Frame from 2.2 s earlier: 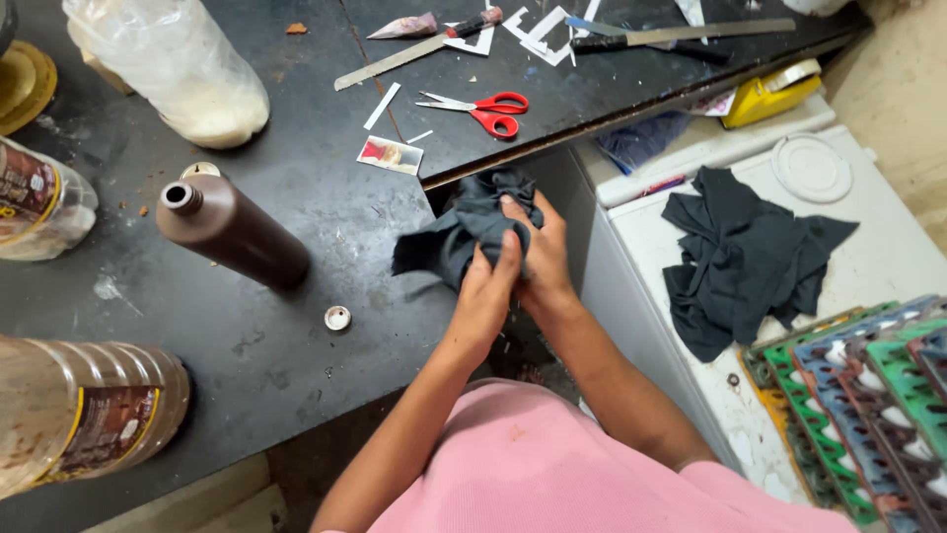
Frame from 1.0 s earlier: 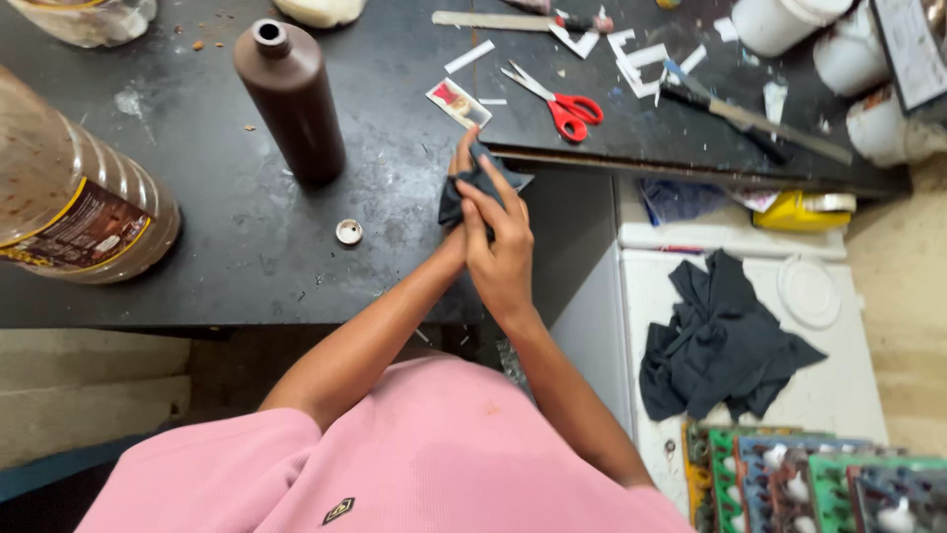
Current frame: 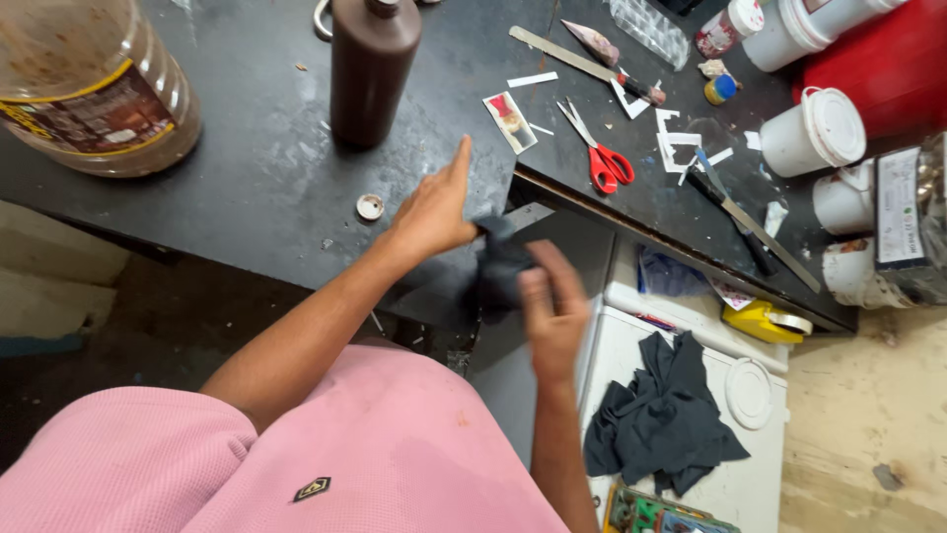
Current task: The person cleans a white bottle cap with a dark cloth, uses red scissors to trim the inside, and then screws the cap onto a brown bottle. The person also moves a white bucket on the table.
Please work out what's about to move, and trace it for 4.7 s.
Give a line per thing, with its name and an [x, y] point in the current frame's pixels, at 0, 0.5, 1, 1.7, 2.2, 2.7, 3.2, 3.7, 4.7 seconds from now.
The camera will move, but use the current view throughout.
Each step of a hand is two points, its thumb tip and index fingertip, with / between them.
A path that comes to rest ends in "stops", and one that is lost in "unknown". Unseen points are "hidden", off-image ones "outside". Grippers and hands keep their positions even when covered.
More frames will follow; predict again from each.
dark grey cloth: [500, 269] [410, 161] [499, 253] [471, 210] [405, 192] [383, 206] [383, 206] [379, 210] [413, 178]
white bottle cap: [370, 207] [370, 207] [370, 207] hidden hidden [228, 189] [311, 168] stops
red-handled scissors: [598, 151] [598, 151] [598, 151] [598, 151] [598, 151] [592, 154] [543, 204] [379, 277] [317, 264]
left hand: [480, 229]/[463, 129] [409, 120]/[411, 132] [494, 275]/[521, 218] [344, 212]/[339, 158] [306, 205]/[310, 170] [203, 182]/[218, 182] [354, 214]/[355, 202] [400, 281]/[394, 287] [327, 261]/[318, 261]
right hand: [528, 269]/[536, 243] [415, 315]/[410, 264] [552, 209]/[522, 195] [593, 217]/[602, 212] [467, 196]/[485, 193] [562, 163]/[606, 139] [580, 194]/[564, 190] [431, 253]/[457, 243] [424, 198]/[440, 190]

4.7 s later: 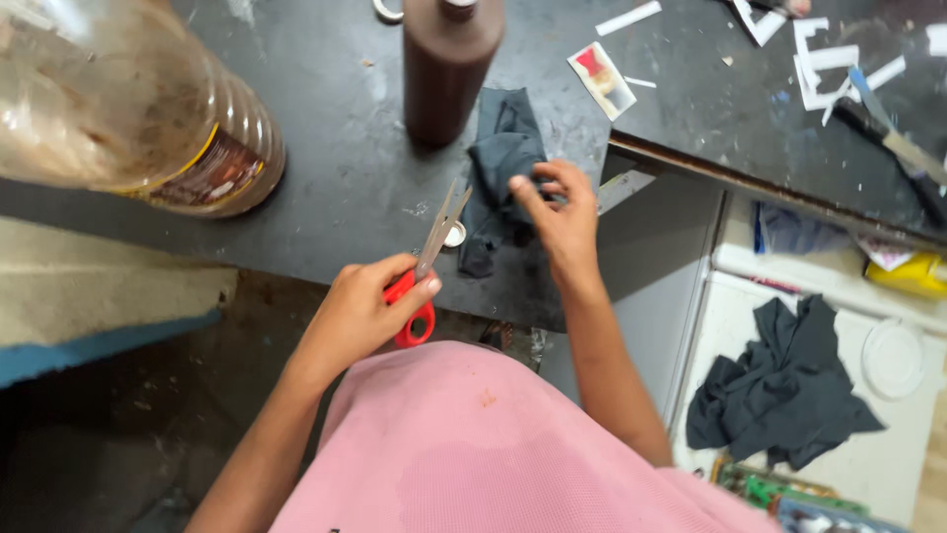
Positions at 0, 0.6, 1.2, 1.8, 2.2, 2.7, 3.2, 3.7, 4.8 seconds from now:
dark grey cloth: [506, 166] [526, 169] stops
white bottle cap: [454, 234] [462, 246] [547, 248] [582, 278] [563, 250] [559, 264] [529, 260] [505, 264] [521, 297]
red-handled scissors: [422, 275] [558, 289] [567, 334] [575, 338] [573, 349] [567, 353] [555, 330] [569, 319] [580, 327]
left hand: [433, 279]/[423, 275] [453, 257]/[456, 206] [469, 217]/[495, 191] [492, 240]/[510, 209] [476, 206]/[511, 188] [482, 215]/[510, 195] [472, 206]/[499, 182] [480, 202]/[505, 178] [500, 221]/[524, 197]
right hand: [518, 185]/[535, 173] [547, 294]/[546, 258] [555, 348]/[558, 300] [564, 346]/[568, 323] [561, 364]/[558, 339] [557, 369]/[554, 332] [557, 357]/[552, 323] [552, 347]/[562, 310] [571, 340]/[574, 323]

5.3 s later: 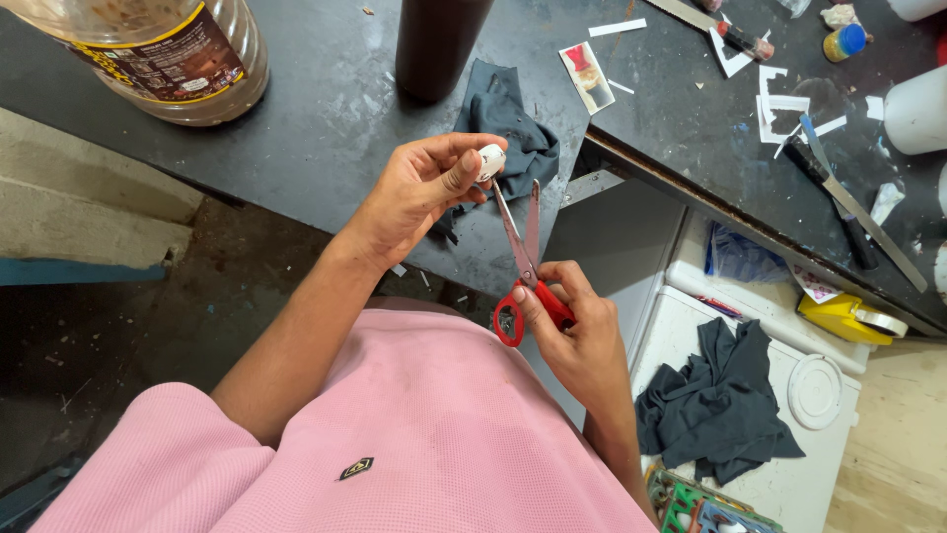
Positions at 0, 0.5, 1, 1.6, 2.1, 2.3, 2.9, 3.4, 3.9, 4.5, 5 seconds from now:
white bottle cap: [490, 163] [500, 184] [546, 232] [573, 252] [569, 247] [564, 236] [560, 242] [554, 238] [445, 131] [367, 133] [341, 133]
red-handled scissors: [528, 281] [524, 285] [542, 309] [567, 291] [557, 286] [580, 298] [551, 301] [543, 325] [539, 256] [520, 238] [507, 235]
left hand: [473, 163]/[500, 148] [491, 200]/[508, 159] [516, 248]/[565, 205] [537, 256]/[587, 223] [537, 265]/[592, 220] [587, 293]/[587, 213] [556, 278]/[593, 237] [520, 226]/[562, 215] [396, 112]/[450, 130] [332, 121]/[394, 140] [314, 131]/[355, 141]
right hand: [519, 289]/[533, 282] [515, 293]/[531, 286] [528, 319]/[548, 309] [549, 286]/[574, 289] [541, 288]/[559, 285] [561, 277]/[575, 280] [542, 317]/[551, 311] [558, 331]/[547, 326] [528, 260]/[537, 264] [510, 246]/[520, 247] [502, 243]/[509, 244]

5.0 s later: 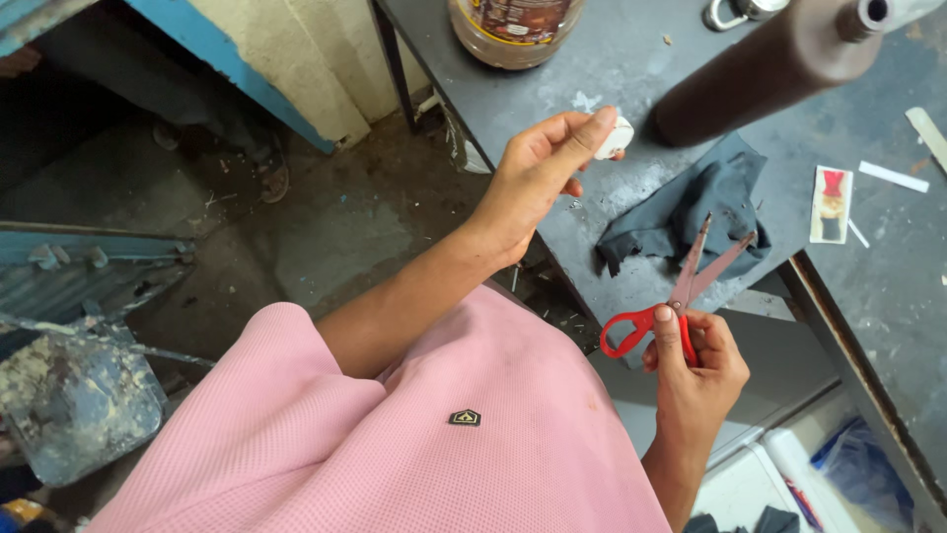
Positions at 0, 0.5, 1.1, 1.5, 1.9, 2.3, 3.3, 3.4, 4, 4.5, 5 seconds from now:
white bottle cap: [613, 136] [638, 156] [631, 187] [632, 202] [661, 220] [671, 189] [692, 270] [713, 266] [716, 209] [701, 154] [727, 163]
red-handled scissors: [673, 306] [674, 340] [672, 359] [681, 367] [684, 384] [690, 372] [725, 441] [716, 442] [782, 346] [803, 195] [799, 198]
left hand: [598, 123]/[613, 148] [627, 130]/[641, 166] [623, 158]/[631, 200] [619, 170]/[630, 214] [664, 194]/[650, 218] [673, 186]/[642, 190] [697, 258]/[683, 250] [722, 254]/[704, 246] [709, 211]/[726, 191] [695, 160]/[690, 164] [728, 177]/[718, 158]
right hand: [665, 311]/[667, 315] [668, 343]/[669, 347] [667, 362]/[667, 366] [677, 373]/[676, 376] [680, 391]/[678, 395] [683, 379]/[682, 381] [723, 456]/[719, 452] [716, 458]/[710, 453] [787, 356]/[777, 348] [821, 206]/[848, 199] [737, 234]/[746, 225]

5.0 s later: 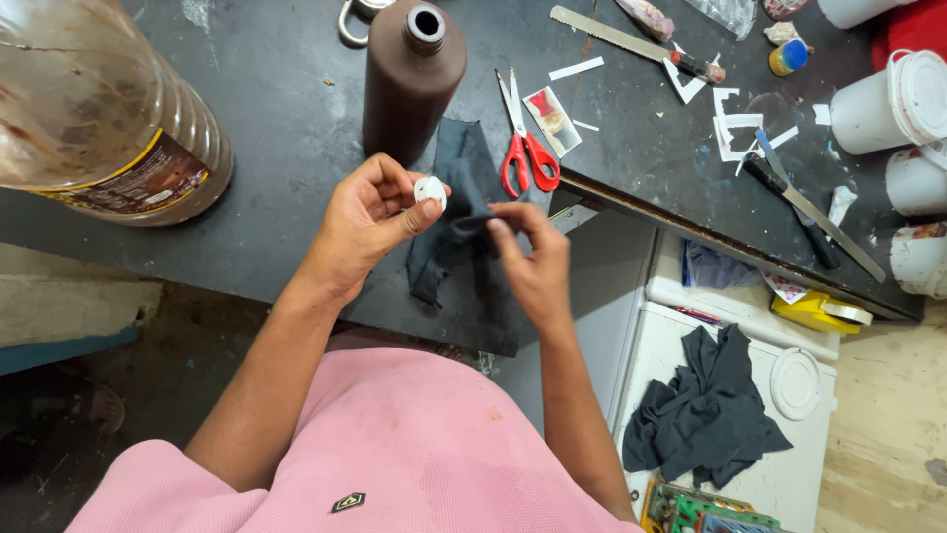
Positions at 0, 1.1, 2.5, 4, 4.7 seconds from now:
dark grey cloth: [462, 215] [509, 245] [540, 286] [513, 356] [494, 321]
white bottle cap: [429, 192] [487, 277] [558, 331] [570, 360] [570, 349]
left hand: [437, 207]/[422, 189] [491, 305]/[493, 257] [554, 353]/[576, 310] [554, 371]/[597, 348] [564, 369]/[590, 332]
right hand: [491, 220]/[493, 206] [509, 295]/[512, 277] [567, 328]/[558, 320] [571, 352]/[557, 334] [571, 342]/[556, 327]

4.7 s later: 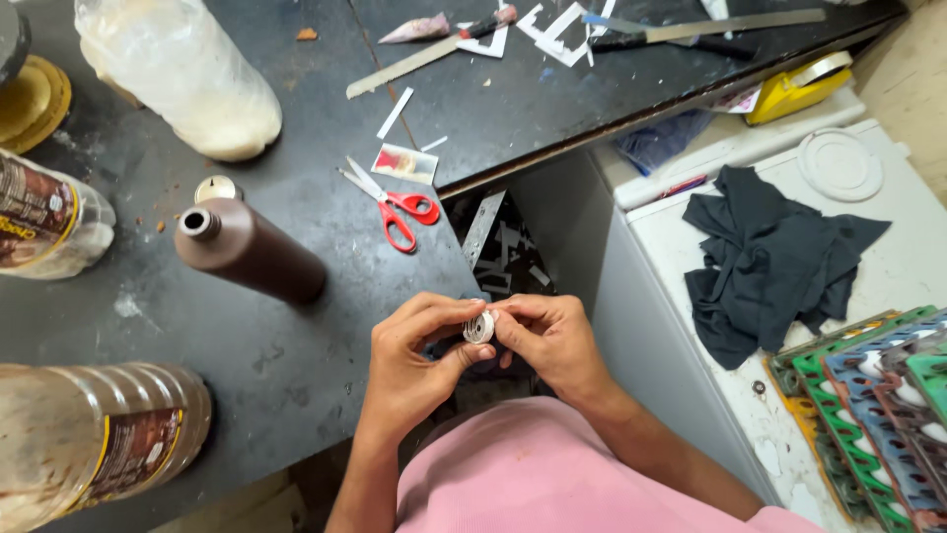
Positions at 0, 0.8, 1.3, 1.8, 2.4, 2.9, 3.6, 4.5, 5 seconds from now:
dark grey cloth: [451, 341] [516, 356] [522, 335] [529, 347] [591, 273] [547, 326] [506, 260] [288, 317] [288, 317]
white bottle cap: [478, 326] [514, 317] [523, 305] [537, 312] [551, 293] [508, 278] [355, 279] [338, 331] [390, 326]
left hand: [489, 344]/[481, 302] [519, 338]/[519, 294] [530, 322]/[533, 281] [537, 332]/[546, 293] [554, 307]/[555, 272] [496, 285]/[502, 259] [324, 279]/[354, 265] [296, 309]/[333, 332] [312, 287]/[209, 269]
right hand: [495, 315]/[479, 313] [536, 303]/[518, 308] [546, 291]/[531, 294] [561, 312]/[549, 309] [569, 309]/[572, 285] [612, 288]/[602, 273] [559, 225]/[561, 208] [345, 340]/[331, 305] [412, 326]/[387, 300]

